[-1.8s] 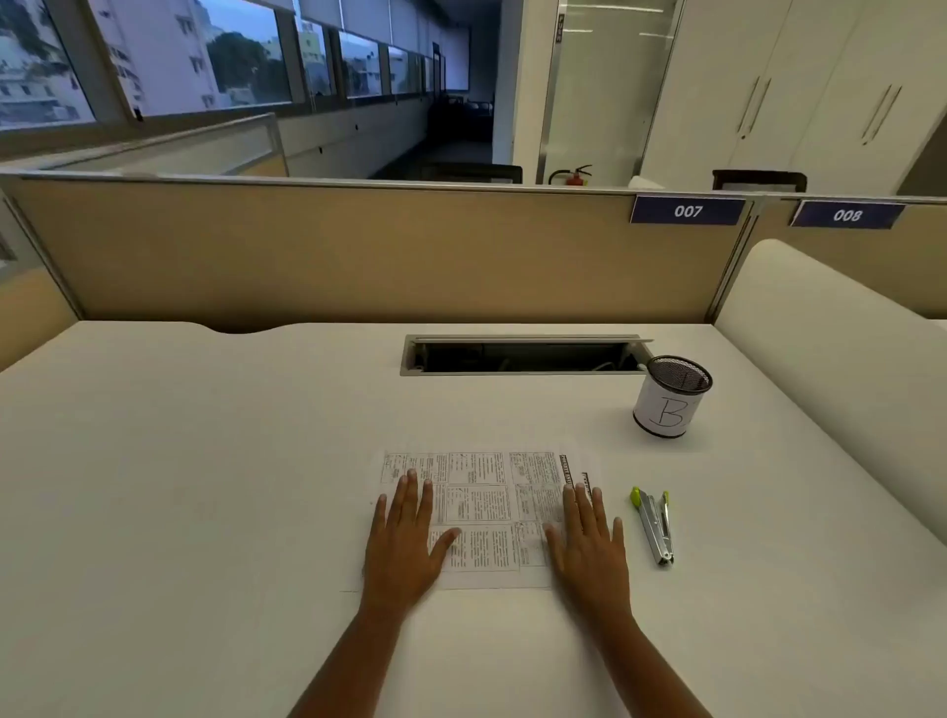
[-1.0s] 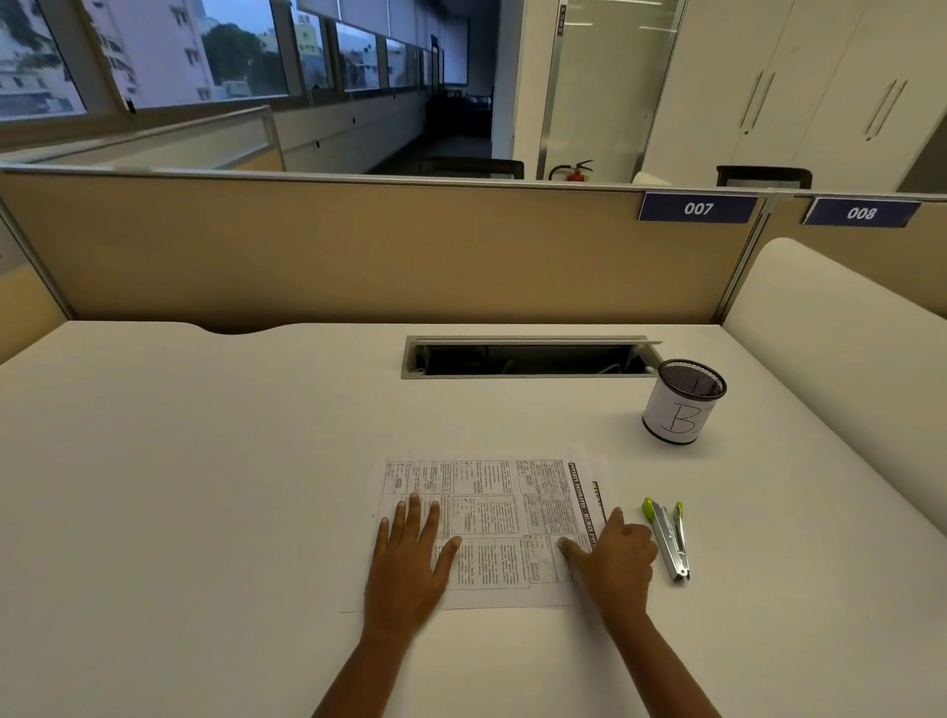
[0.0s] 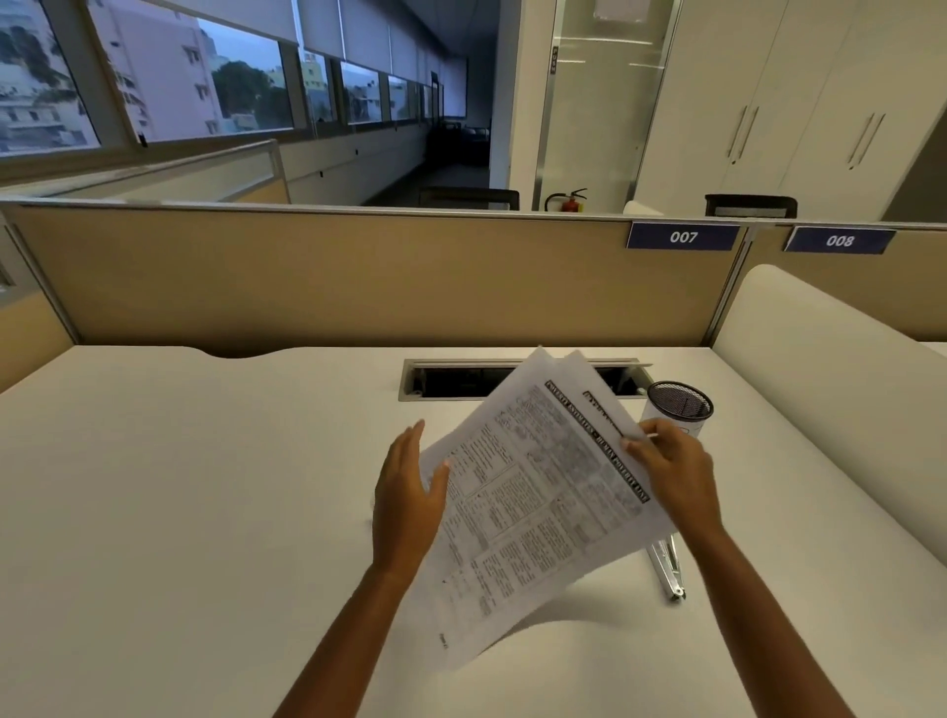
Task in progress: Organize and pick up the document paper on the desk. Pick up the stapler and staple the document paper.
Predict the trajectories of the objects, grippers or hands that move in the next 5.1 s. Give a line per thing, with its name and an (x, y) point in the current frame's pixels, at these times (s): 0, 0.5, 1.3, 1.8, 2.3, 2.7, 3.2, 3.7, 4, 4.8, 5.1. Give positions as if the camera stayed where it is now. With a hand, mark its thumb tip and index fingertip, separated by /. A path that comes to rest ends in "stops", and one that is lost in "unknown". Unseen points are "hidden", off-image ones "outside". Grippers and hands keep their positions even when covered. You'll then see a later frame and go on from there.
stack of printed sheets: (525, 500) (548, 470) (529, 443) (501, 447) (525, 441) (474, 409) (461, 452) (492, 520) (497, 526) (545, 571) (522, 550)
silver and green stapler: (667, 567) (667, 567) (667, 567) (667, 567) (667, 567) (667, 567) (660, 553) (656, 544) (625, 533) (510, 521) (491, 540)
left hand: (449, 462)/(421, 416) (386, 480)/(377, 467) (449, 326)/(459, 326) (447, 319)/(467, 318) (424, 306)/(437, 301) (443, 315)/(450, 338) (434, 377)/(431, 383) (441, 418)/(450, 420) (431, 427)/(443, 431) (467, 473)/(475, 479) (453, 471)/(461, 470)
right hand: (625, 436)/(622, 441) (664, 379)/(660, 388) (640, 335)/(709, 290) (586, 380)/(593, 354) (626, 373)/(611, 346) (536, 443)/(507, 429) (602, 496)/(604, 479) (657, 564)/(677, 553) (617, 535)/(612, 539) (507, 511)/(508, 506) (486, 519)/(473, 522)

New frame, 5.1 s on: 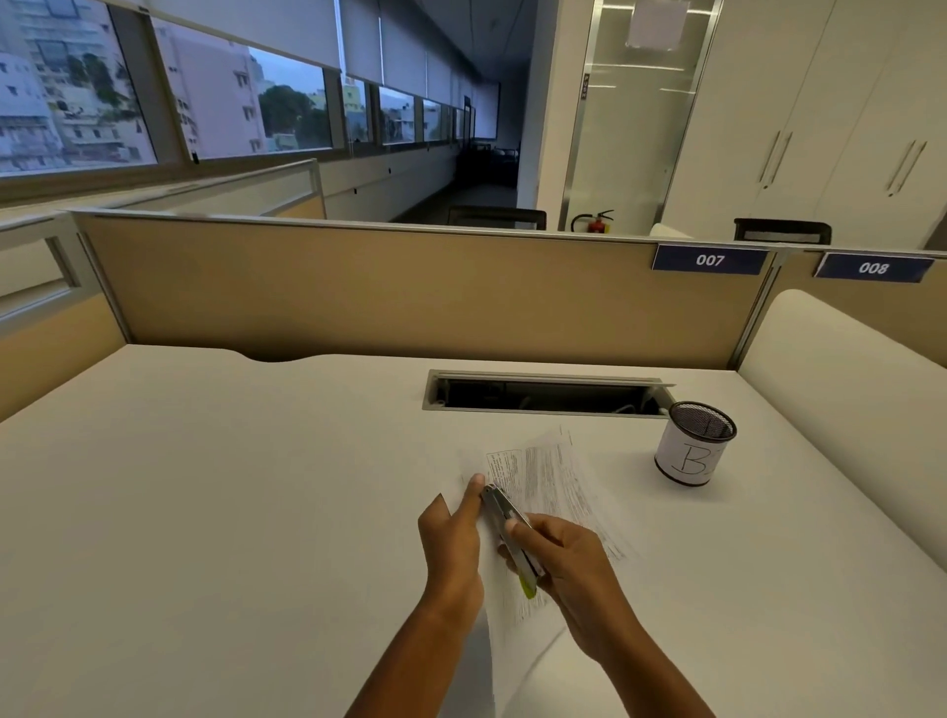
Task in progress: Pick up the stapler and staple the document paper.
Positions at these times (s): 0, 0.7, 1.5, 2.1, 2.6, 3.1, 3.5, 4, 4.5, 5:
stack of printed sheets: (540, 555) (521, 571) (522, 546) (528, 536) (521, 553) (526, 580) (536, 572) (539, 562) (537, 566) (547, 571)
silver and green stapler: (512, 539) (547, 531) (559, 537) (566, 538) (565, 543) (542, 549) (564, 535) (557, 533) stops
left hand: (476, 475)/(484, 475) (484, 462)/(487, 456) (505, 458)/(508, 462) (508, 468)/(508, 466) (515, 473)/(514, 479) (520, 483)/(523, 498) (508, 474)/(511, 480) (514, 473)/(519, 476) (512, 480)/(513, 489) (516, 480)/(520, 492)
right hand: (507, 522)/(494, 525) (539, 495)/(512, 500) (527, 490)/(500, 511) (528, 485)/(506, 510) (527, 489)/(511, 517) (519, 494)/(495, 521) (536, 483)/(524, 511) (524, 483)/(508, 512) (521, 488)/(511, 519) (524, 492)/(518, 521)

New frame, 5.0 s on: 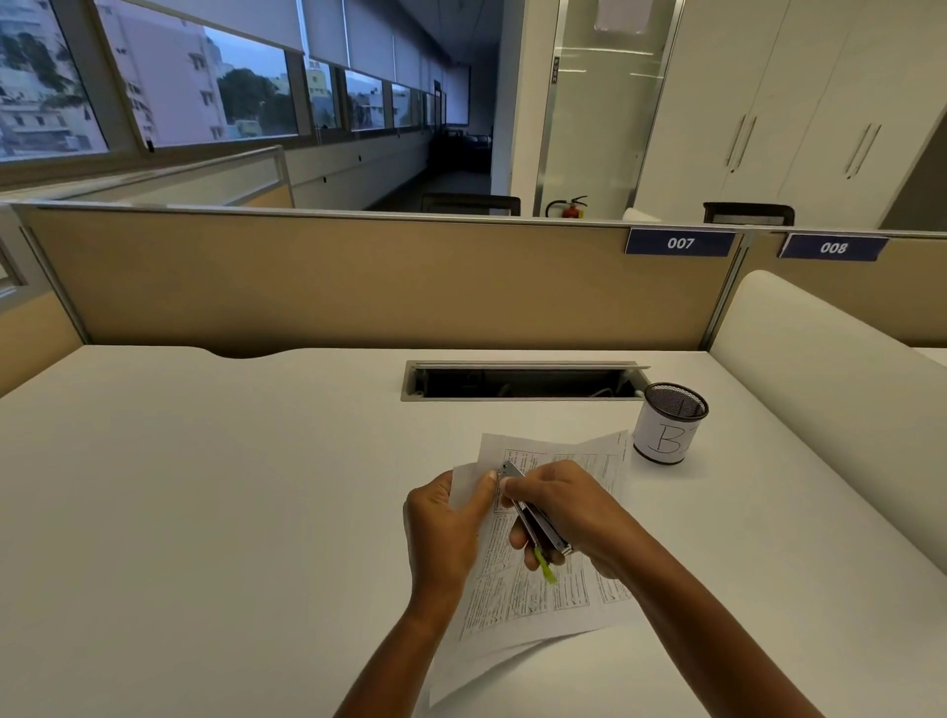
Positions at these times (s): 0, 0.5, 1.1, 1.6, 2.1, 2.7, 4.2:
stack of printed sheets: (528, 555) (536, 531) (532, 550) (526, 563) (526, 547) (528, 523) (422, 445)
silver and green stapler: (534, 518) (519, 502) (536, 518) (535, 505) (555, 489) (528, 505) (540, 499)
left hand: (495, 467)/(500, 479) (487, 450)/(491, 463) (480, 456)/(486, 458) (490, 459)/(491, 463) (495, 461)/(505, 475) (472, 468)/(474, 459) (489, 456)/(473, 435)
right hand: (503, 478)/(498, 508) (492, 462)/(494, 486) (505, 482)/(504, 503) (498, 472)/(507, 490) (518, 453)/(515, 480) (471, 506)/(498, 470) (506, 460)/(495, 487)

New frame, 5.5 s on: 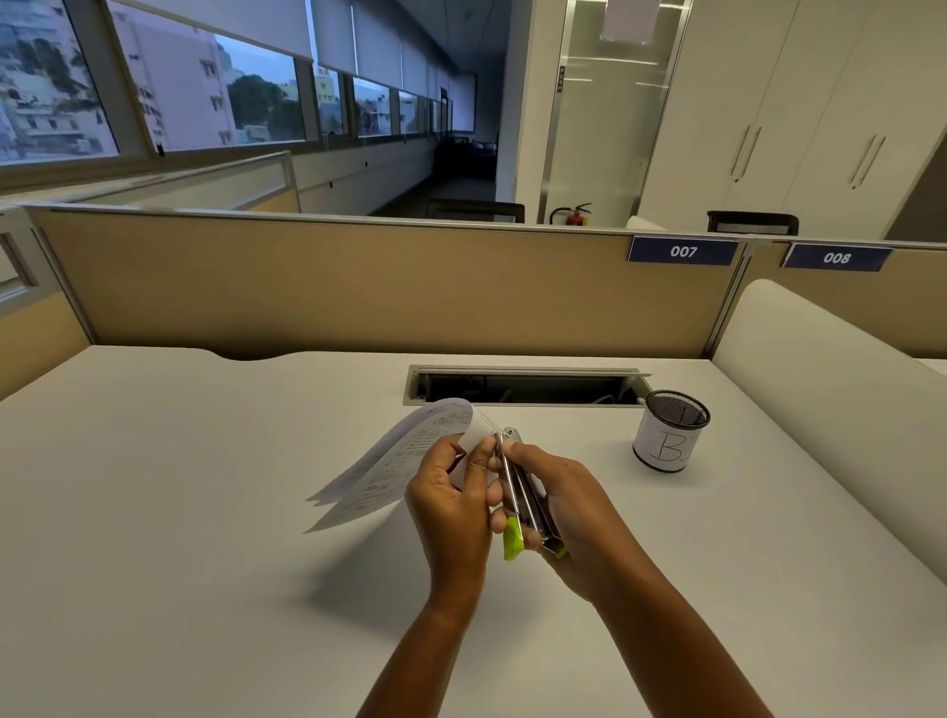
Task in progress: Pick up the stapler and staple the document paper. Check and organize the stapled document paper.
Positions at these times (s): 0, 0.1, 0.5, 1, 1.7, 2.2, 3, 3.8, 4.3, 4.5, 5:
stack of printed sheets: (402, 459) (403, 459) (399, 455) (412, 452) (485, 466) (489, 484) (502, 517) (545, 502) (533, 484) (505, 472) (503, 464)
silver and green stapler: (525, 499) (525, 500) (521, 506) (527, 519) (668, 512) (581, 438) (522, 447) (552, 406) (640, 382) (645, 454) (608, 537)
left hand: (483, 442)/(471, 424) (485, 444)/(474, 424) (482, 447)/(478, 432) (476, 430)/(474, 419) (435, 390)/(439, 396) (464, 401)/(462, 404) (474, 409)/(473, 410) (457, 360)/(485, 365) (477, 382)/(475, 371) (443, 385)/(441, 382) (433, 396)/(446, 396)
right hand: (507, 439)/(477, 465) (509, 443)/(477, 468) (508, 446)/(477, 465) (507, 461)/(479, 476) (670, 466)/(668, 471) (544, 424)/(549, 427) (494, 451)/(494, 414) (521, 439)/(527, 419) (624, 349)/(587, 370) (634, 425)/(621, 443) (616, 538)/(610, 528)

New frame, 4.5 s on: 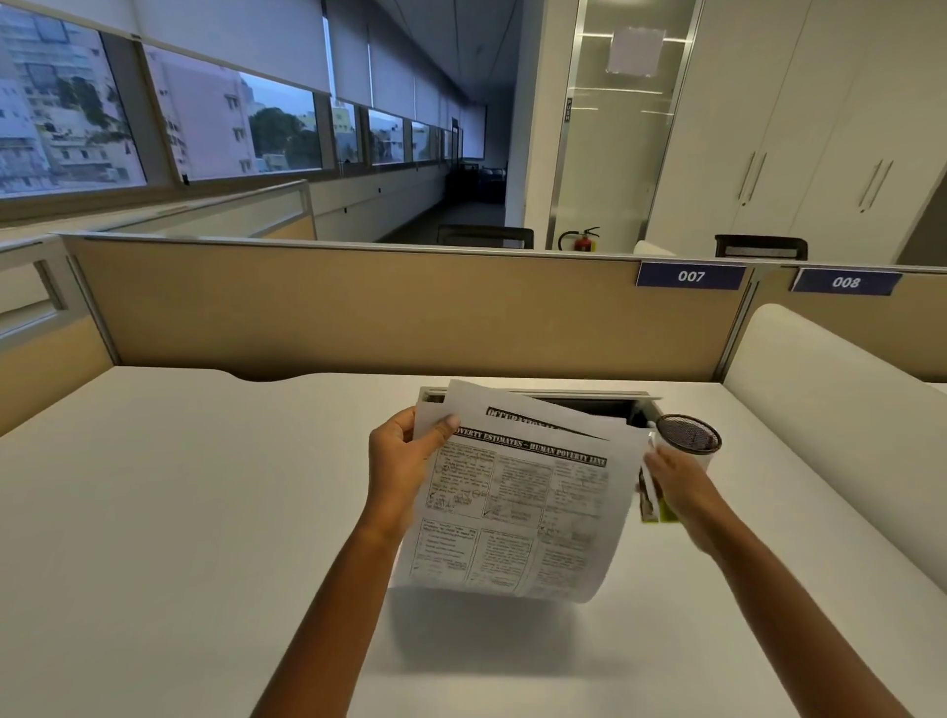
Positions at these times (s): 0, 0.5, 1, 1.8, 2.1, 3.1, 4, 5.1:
stack of printed sheets: (515, 496) (513, 488) (528, 485) (529, 496) (532, 496) (522, 541) (490, 537) (498, 514)
silver and green stapler: (653, 481) (619, 565) (637, 575) stops
left hand: (455, 410)/(453, 407) (445, 420)/(457, 420) (465, 420)/(473, 424) (487, 402)/(499, 423) (491, 404)/(505, 420) (497, 405)/(501, 417) (425, 415)/(432, 431) (428, 413)/(435, 424)
right hand: (644, 450)/(631, 468) (627, 565)/(622, 554) (648, 465)/(645, 453) (500, 447)/(504, 431) (494, 451)/(506, 426) (506, 426)/(519, 419) (623, 455)/(621, 459) (713, 426)/(704, 434)

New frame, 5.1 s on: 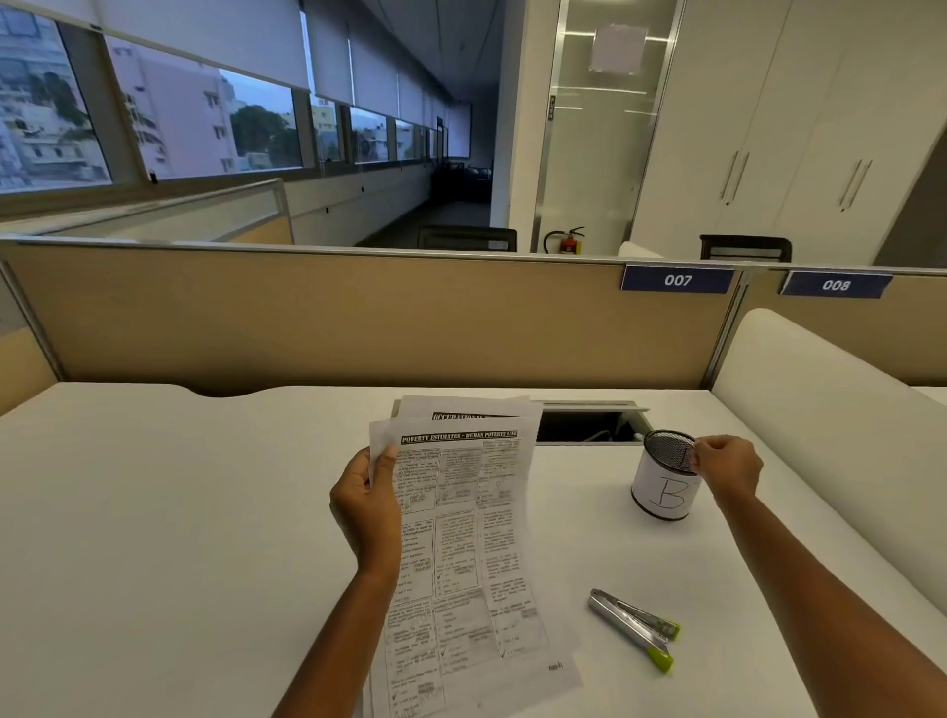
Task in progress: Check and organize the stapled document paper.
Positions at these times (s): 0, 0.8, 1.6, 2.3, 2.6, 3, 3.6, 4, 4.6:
stack of printed sheets: (466, 560) (456, 537) (461, 509) (451, 548) (447, 544) (444, 537) (450, 541) (456, 537) (462, 540)
silver and green stapler: (635, 626) (635, 626) (635, 626) (626, 628) (632, 621) (626, 603) (599, 546) (580, 586) (587, 502)
left hand: (387, 444)/(396, 456) (376, 450)/(380, 447) (386, 466)/(389, 457) (382, 453)/(394, 461) (382, 455)/(397, 463) (385, 453)/(401, 457) (391, 456)/(408, 460) (400, 449)/(414, 453) (408, 450)/(420, 450)
right hand: (705, 446)/(695, 454) (530, 497)/(519, 483) (537, 472)/(536, 456) (599, 612)/(614, 584) (613, 610)/(630, 629) (621, 548)/(619, 563) (617, 541)/(577, 509) (586, 539)/(550, 557) (594, 471)/(560, 471)

